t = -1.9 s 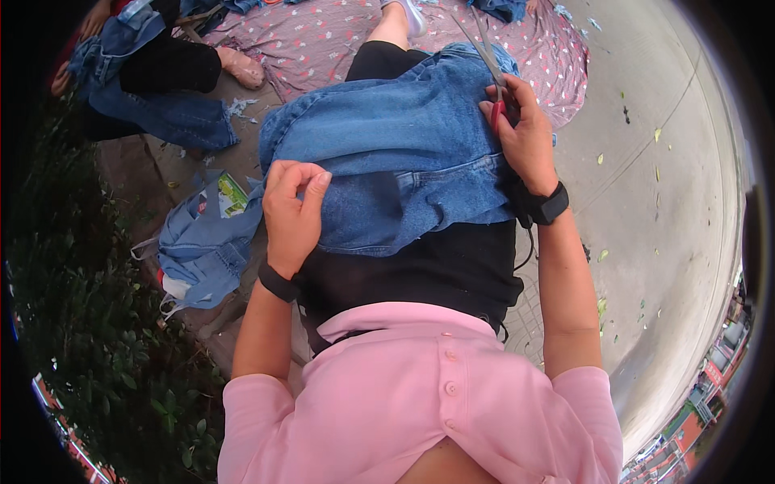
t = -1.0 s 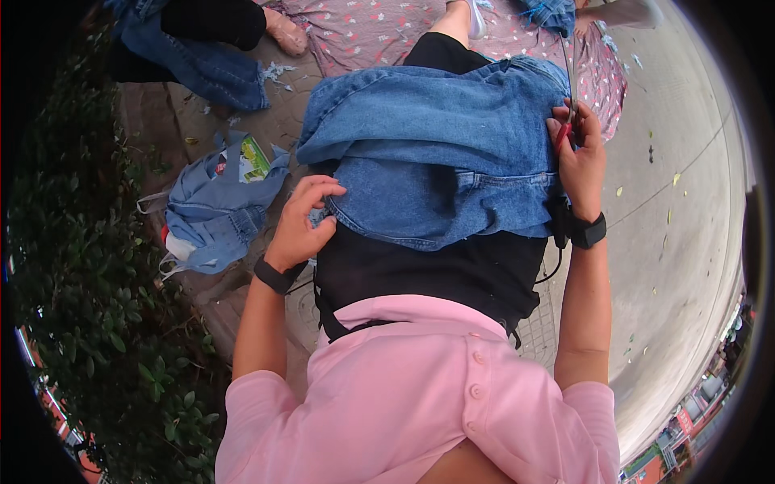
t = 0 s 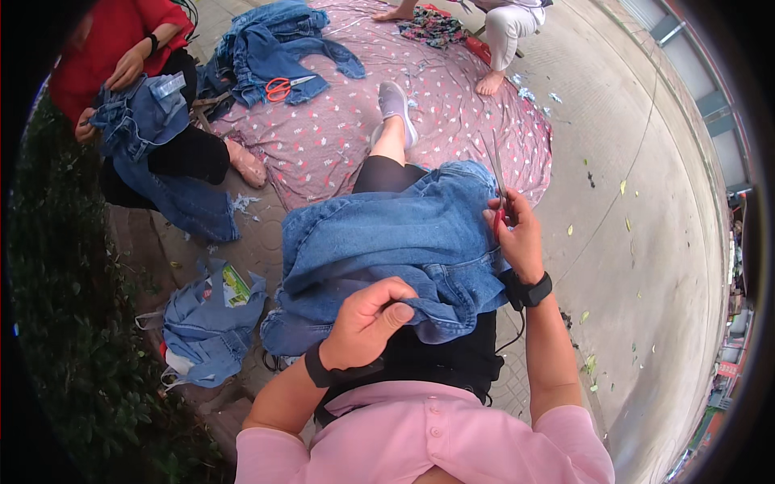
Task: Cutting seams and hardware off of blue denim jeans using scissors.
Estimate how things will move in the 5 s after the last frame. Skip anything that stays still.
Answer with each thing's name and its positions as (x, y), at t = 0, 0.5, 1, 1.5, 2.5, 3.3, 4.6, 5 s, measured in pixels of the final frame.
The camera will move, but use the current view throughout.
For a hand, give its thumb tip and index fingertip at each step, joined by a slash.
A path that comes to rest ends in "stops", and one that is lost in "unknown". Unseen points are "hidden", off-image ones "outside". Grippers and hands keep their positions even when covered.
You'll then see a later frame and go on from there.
red-handled scissors: (501, 197) (455, 201) (458, 201) (461, 203) (464, 202) (487, 193) (406, 203) (413, 209)
blue denim jeans: (394, 248) (380, 255) (383, 251) (392, 262) (391, 263) (398, 260) (407, 256) (402, 267)
left hand: (412, 311)/(414, 307) (462, 317)/(461, 322) (383, 273)/(390, 284) (296, 255)/(300, 256) (301, 267)/(294, 261) (341, 264)/(342, 257) (407, 300)/(418, 291) (335, 237)/(333, 222)
right hand: (489, 213)/(500, 191) (456, 225)/(460, 201) (459, 225)/(463, 201) (462, 224)/(467, 201) (465, 222)/(469, 200) (476, 215)/(481, 192) (419, 229)/(417, 200) (420, 234)/(422, 206)

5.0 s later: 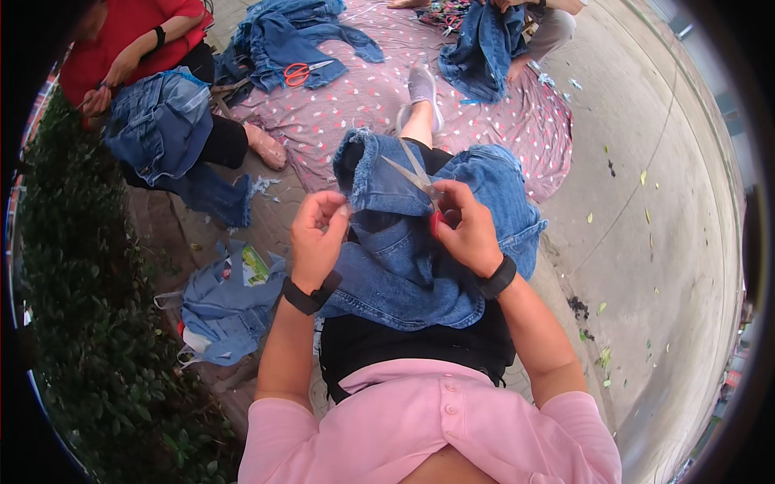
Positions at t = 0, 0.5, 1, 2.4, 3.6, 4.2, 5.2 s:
red-handled scissors: (429, 190) (427, 206) (439, 197) (444, 195) (437, 198) (427, 198) (422, 187)
blue denim jeans: (418, 248) (413, 250) (416, 247) (416, 247) (411, 231) (424, 231) (440, 196)
left hand: (351, 216)/(349, 202) (343, 170)/(340, 163) (256, 220)/(255, 222) (309, 189)/(303, 194) (331, 278)/(326, 260) (360, 289)/(332, 246) (281, 251)/(274, 221)

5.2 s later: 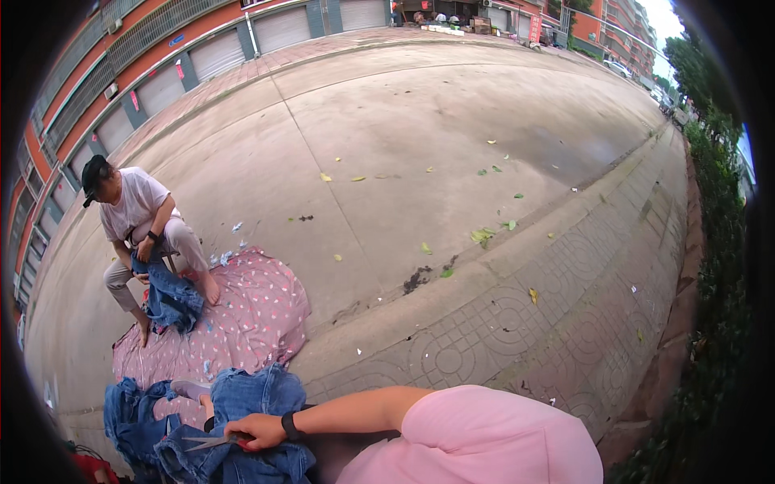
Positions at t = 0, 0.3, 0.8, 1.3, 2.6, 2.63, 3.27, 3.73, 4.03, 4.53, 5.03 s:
red-handled scissors: (225, 440) (224, 436) (222, 437) (230, 424) (244, 385) (241, 384) (188, 388) (197, 411) (204, 420) (203, 429) (205, 427)
blue denim jeans: (248, 423) (244, 417) (244, 417) (239, 443) (240, 418) (240, 419) (274, 411) stops
left hand: outside outside outside outside/(202, 478) (226, 441)/(216, 431) (225, 440)/(215, 430) (230, 418)/(221, 402) (202, 413)/(207, 402) (205, 410)/(216, 398) (205, 417)/(207, 400) (214, 415)/(214, 401)
right hand: (249, 446)/(230, 436) (245, 444)/(229, 435) (244, 446)/(226, 435) (244, 441)/(228, 426) (249, 403)/(242, 390) (247, 402)/(240, 388) (196, 402)/(188, 388) (215, 416)/(196, 400) (219, 418)/(196, 405) (222, 424)/(200, 418) (216, 426)/(199, 421)

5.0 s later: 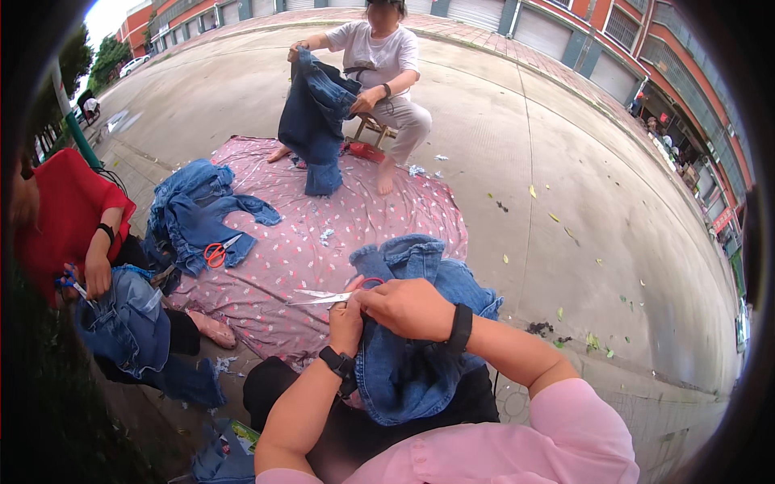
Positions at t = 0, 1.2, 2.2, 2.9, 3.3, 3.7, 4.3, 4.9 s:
red-handled scissors: (343, 296) (338, 300) (305, 284) (321, 280) (300, 285) (303, 284) (301, 284) (267, 286)
blue denim jeans: (418, 339) (414, 316) (675, 215) (631, 189) (623, 208) (609, 226) (621, 184) (568, 241)
left hand: (358, 291)/(365, 279) (341, 292)/(351, 281) (312, 274)/(323, 269) (324, 271)/(336, 267) (306, 273)/(317, 266) (310, 273)/(320, 268) (304, 273)/(315, 267) (274, 273)/(283, 265)
right hand: (377, 311)/(360, 291) (459, 257)/(457, 239) (662, 157)/(664, 134) (673, 171)/(676, 147) (698, 141)/(701, 119) (688, 128)/(692, 106) unknown

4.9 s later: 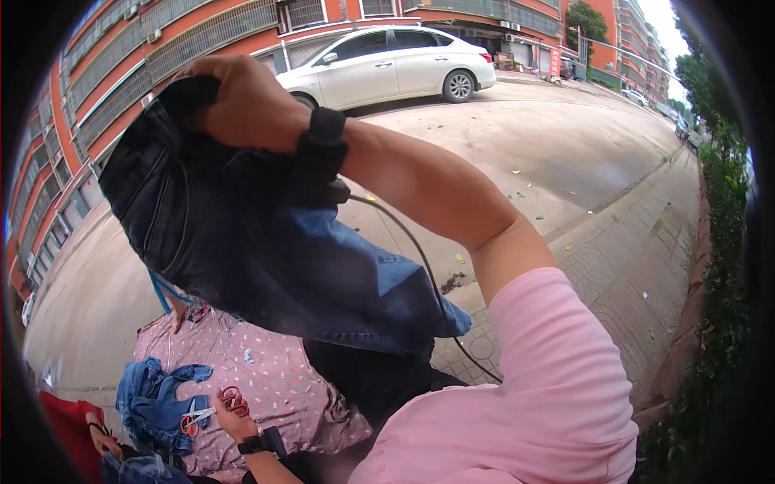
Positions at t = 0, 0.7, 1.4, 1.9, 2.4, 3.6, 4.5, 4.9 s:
red-handled scissors: (219, 408) (224, 419) (241, 408) (239, 406) (245, 404) (253, 403) (234, 407) (238, 403)
blue denim jeans: (266, 248) (284, 348) (305, 361) (304, 367) (301, 373) (302, 369) (286, 372) (287, 372)
left hand: (216, 396)/(218, 388) (218, 411)/(224, 402) (238, 400)/(242, 394) (237, 399)/(240, 394) (247, 396)/(250, 390) (256, 398)/(252, 394) (230, 391)/(230, 391) (224, 386)/(234, 389)
right hand: (191, 121)/(192, 91) (240, 311)/(229, 299) (257, 337)/(246, 328) (257, 342)/(246, 333) (256, 353)/(242, 344) (256, 345)/(244, 337) (250, 343)/(235, 322) (250, 359)/(231, 336)

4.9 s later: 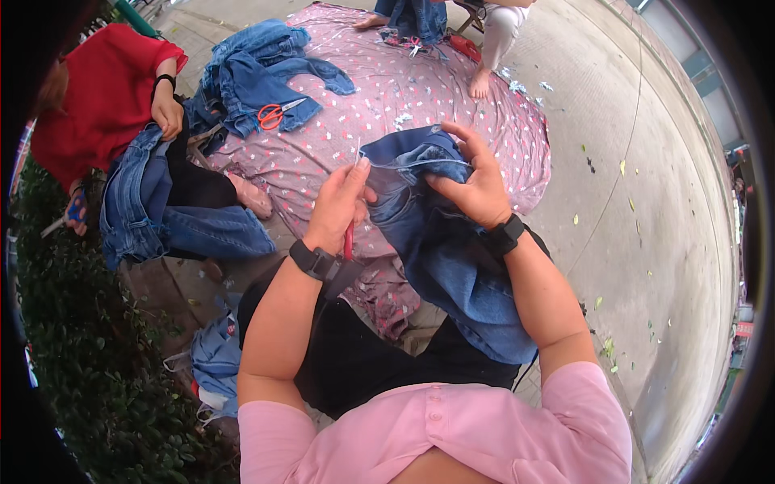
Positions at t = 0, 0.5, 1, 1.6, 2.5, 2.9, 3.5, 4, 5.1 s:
red-handled scissors: (354, 194) (344, 196) (346, 195) (355, 195) (368, 198) (374, 201) (375, 202) (373, 202) (379, 209)
blue denim jeans: (451, 242) (444, 248) (447, 242) (443, 243) (456, 262) (464, 270) (455, 259) (455, 260) (460, 252)
left hand: (364, 163)/(368, 173) (356, 188)/(353, 166) (356, 199)/(356, 173) (369, 198)/(371, 177) (385, 198)/(386, 194) (384, 203)/(388, 208) (387, 203)/(387, 210) (386, 204)/(385, 208) (384, 218)/(394, 199)
right hand: (434, 180)/(444, 129) (422, 196)/(419, 142) (451, 154)/(438, 137) (449, 178)/(430, 150) (417, 209)/(398, 191) (421, 210)/(400, 193) (426, 197)/(410, 183) (431, 188)/(418, 177) (449, 166)/(439, 155)

